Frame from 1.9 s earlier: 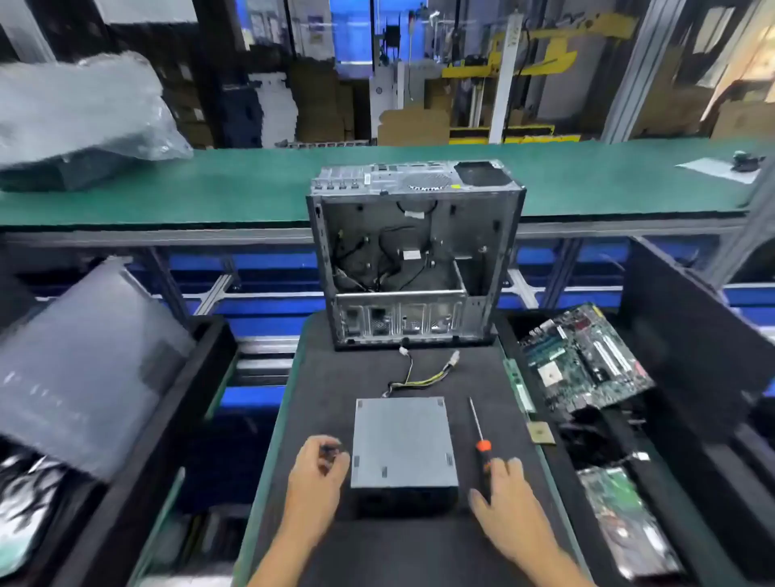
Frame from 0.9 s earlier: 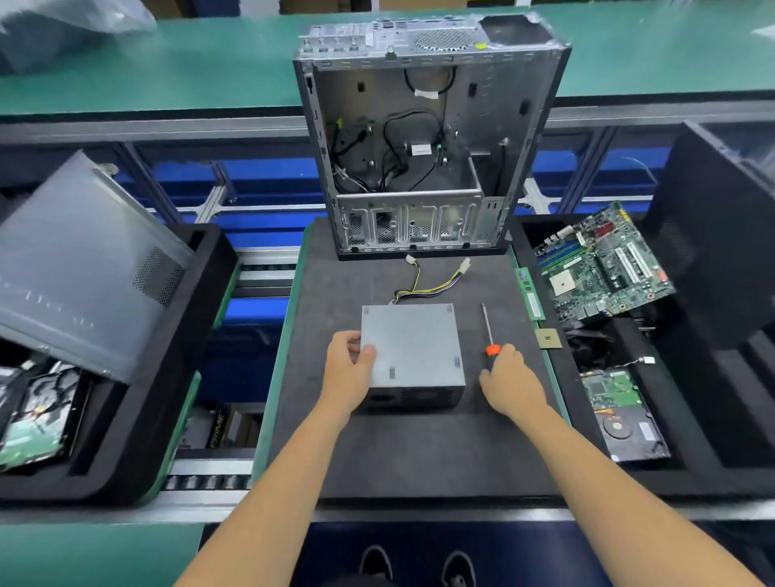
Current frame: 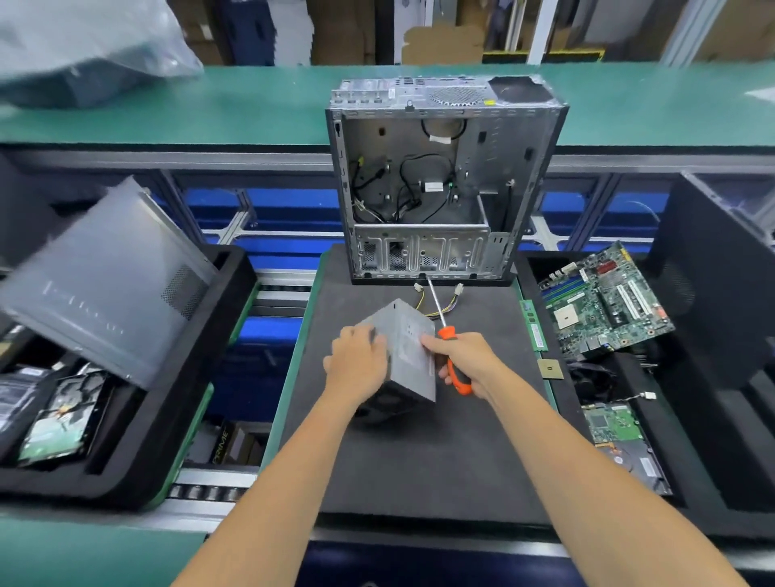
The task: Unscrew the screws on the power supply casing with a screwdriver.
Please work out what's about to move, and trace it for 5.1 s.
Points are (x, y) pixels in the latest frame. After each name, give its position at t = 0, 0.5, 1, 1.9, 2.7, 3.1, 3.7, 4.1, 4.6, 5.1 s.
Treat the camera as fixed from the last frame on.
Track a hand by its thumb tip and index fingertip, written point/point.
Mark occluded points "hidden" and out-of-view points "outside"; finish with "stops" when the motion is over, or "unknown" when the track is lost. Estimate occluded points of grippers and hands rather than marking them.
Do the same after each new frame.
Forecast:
grey metal power supply: (397, 359) (351, 355) (376, 355) (428, 374) stops
orange and black screwdriver: (447, 335) (411, 339) (429, 332) (447, 291) (389, 267) (395, 268) stops
left hand: (373, 332)/(368, 323) (409, 331)/(325, 301) (389, 336)/(342, 305) (388, 299)/(386, 278) (385, 320)/(389, 323) stops
right hand: (420, 338)/(433, 354) (391, 325)/(388, 344) (408, 334)/(415, 347) (455, 306)/(463, 299) (390, 258)/(403, 246) (394, 254)/(404, 247) (381, 260)/(398, 252) (374, 247)/(393, 247) (376, 245)/(386, 245) (382, 239)/(388, 239)

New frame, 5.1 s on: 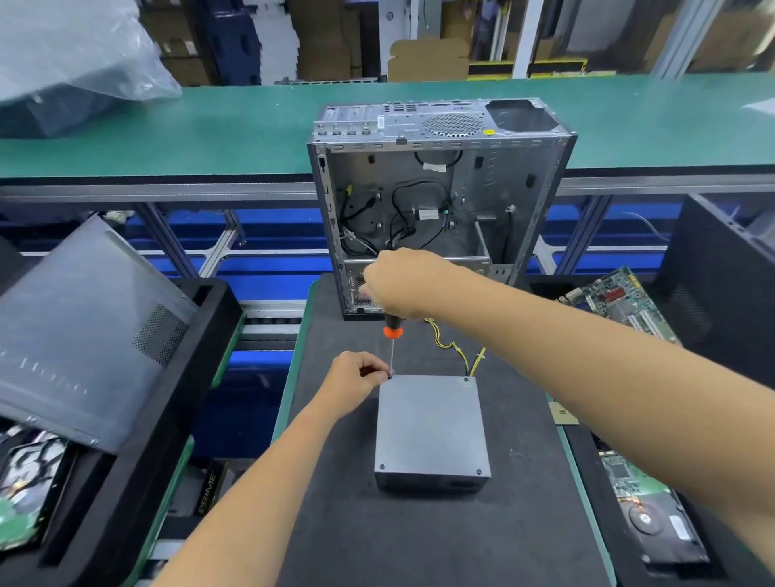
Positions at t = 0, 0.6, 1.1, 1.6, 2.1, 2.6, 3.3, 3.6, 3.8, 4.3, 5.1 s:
right hand: (376, 288)/(383, 289) (368, 302)/(382, 298) (374, 304)/(375, 301) (370, 292)/(394, 293) (386, 302)/(383, 298) (382, 305)/(390, 300) (391, 312)/(380, 303) (391, 309)/(382, 300) (383, 305)/(388, 301) (398, 315)/(385, 303) (395, 317)/(384, 305)

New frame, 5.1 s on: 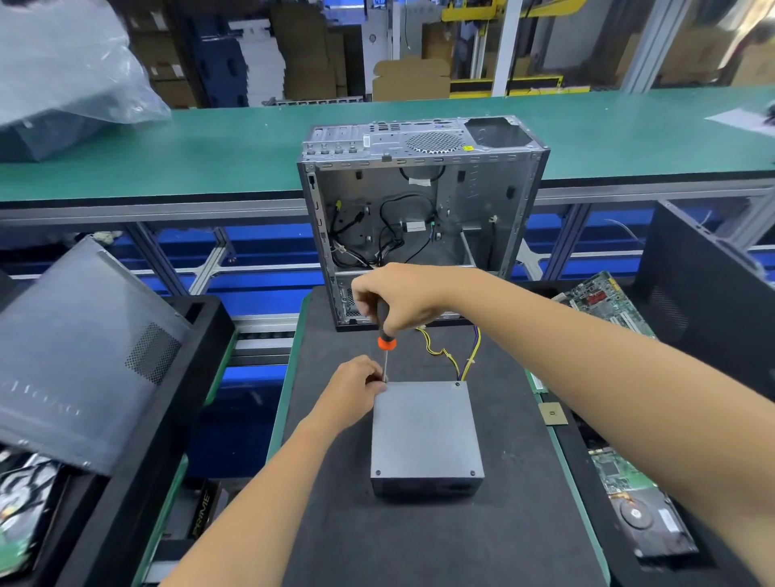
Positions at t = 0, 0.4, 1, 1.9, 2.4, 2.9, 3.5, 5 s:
orange and black screwdriver: (386, 339) (386, 337) (388, 337) (395, 332) (398, 342) (406, 315) (472, 329) (477, 330)
left hand: (380, 380)/(383, 383) (384, 378)/(379, 384) (385, 377)/(376, 385) (329, 384)/(337, 377) (327, 399)/(330, 393) (369, 359)/(372, 348) (456, 377)/(456, 381) (451, 377)/(456, 383)
right hand: (386, 324)/(375, 313) (387, 324)/(373, 312) (369, 298)/(397, 303) (391, 329)/(416, 324) (394, 341)/(417, 334) (404, 317)/(416, 305) (460, 312)/(482, 303) (475, 304)/(488, 299)

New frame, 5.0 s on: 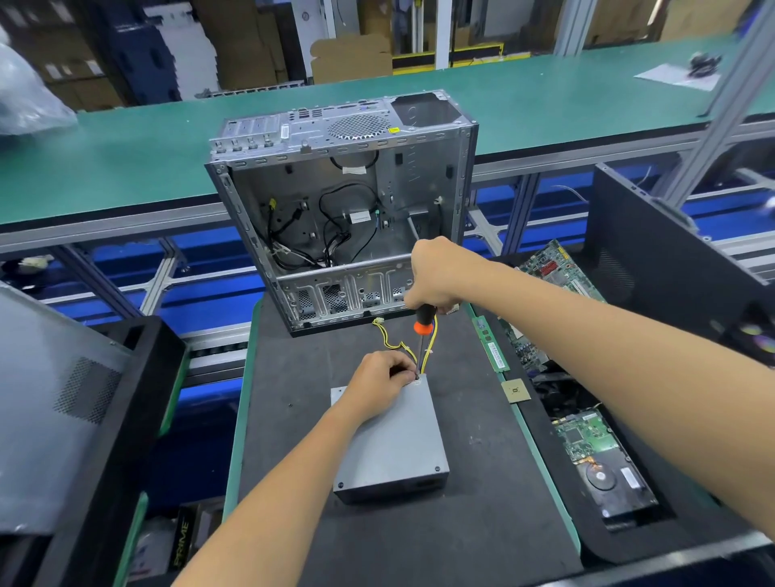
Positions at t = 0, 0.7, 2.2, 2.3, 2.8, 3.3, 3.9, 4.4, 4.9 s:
orange and black screwdriver: (424, 324) (416, 334) (411, 336) (410, 336) (420, 333) (418, 332) (423, 329) (420, 329) (414, 330)
right hand: (420, 297)/(431, 291) (395, 304)/(426, 309) (404, 320)/(388, 306) (393, 327)/(387, 305) (390, 308)/(410, 302) (402, 317)/(398, 301) (411, 288)/(414, 288) (417, 307)/(401, 294) (414, 315)/(396, 300)

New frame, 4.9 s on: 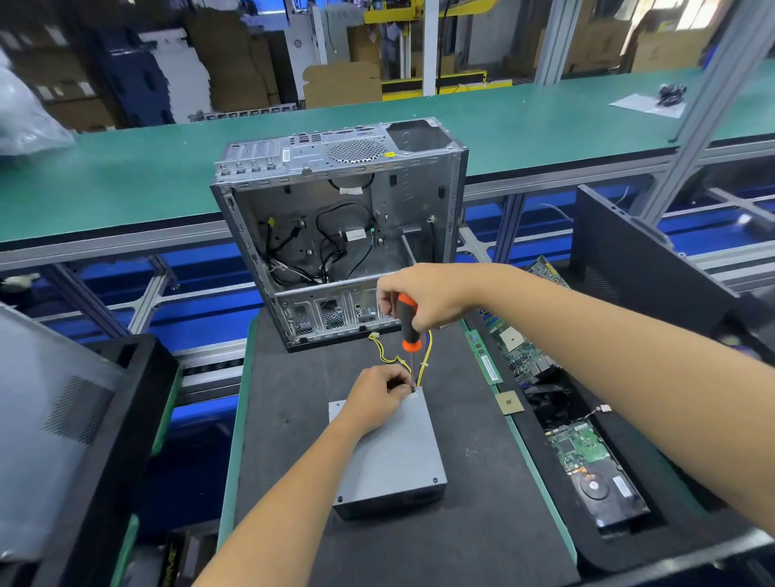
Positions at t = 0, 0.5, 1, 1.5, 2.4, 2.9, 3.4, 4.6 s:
orange and black screwdriver: (412, 341) (419, 341) (417, 342) (420, 342) (419, 343) (412, 345) (418, 342) (329, 348)
left hand: (404, 388)/(410, 391) (404, 388)/(411, 390) (408, 389)/(414, 391) (407, 389)/(415, 390) (404, 389)/(415, 391) (409, 391)/(413, 390) (402, 385)/(409, 388) (272, 408)/(273, 405)
right hand: (411, 327)/(394, 313) (399, 299)/(418, 301) (409, 316)/(401, 311) (421, 333)/(402, 315) (403, 308)/(408, 309) (395, 318)/(399, 310) (402, 314)/(408, 308) (327, 348)/(338, 335)

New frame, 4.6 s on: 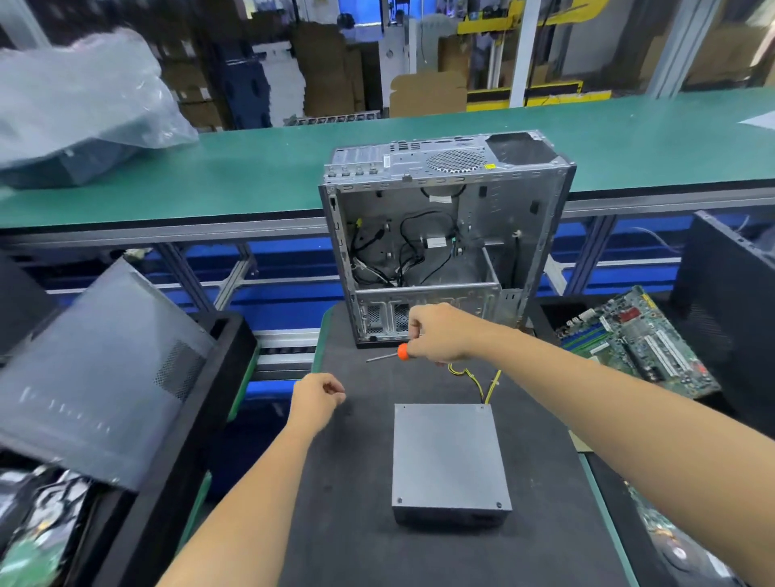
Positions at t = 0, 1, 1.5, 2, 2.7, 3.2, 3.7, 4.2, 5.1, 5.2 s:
orange and black screwdriver: (407, 351) (391, 372) (410, 427) (406, 452) (401, 474) (403, 477) (402, 476) (403, 472) (404, 467) (398, 472)
left hand: (340, 399)/(343, 396) (342, 395)/(345, 392) (400, 447)/(405, 454) (400, 499)/(399, 496) (398, 504)/(396, 502) (397, 505)/(396, 505) (400, 507)/(392, 499) (399, 512)/(391, 496) (402, 513)/(390, 503) (403, 514)/(394, 506)
right hand: (405, 350)/(417, 339) (392, 371)/(397, 365) (400, 393)/(415, 396) (391, 420)/(411, 423) (377, 433)/(410, 435) (376, 462)/(394, 454) (392, 462)/(380, 442) (402, 451)/(370, 431) (372, 435)/(381, 421) (387, 457)/(369, 433)

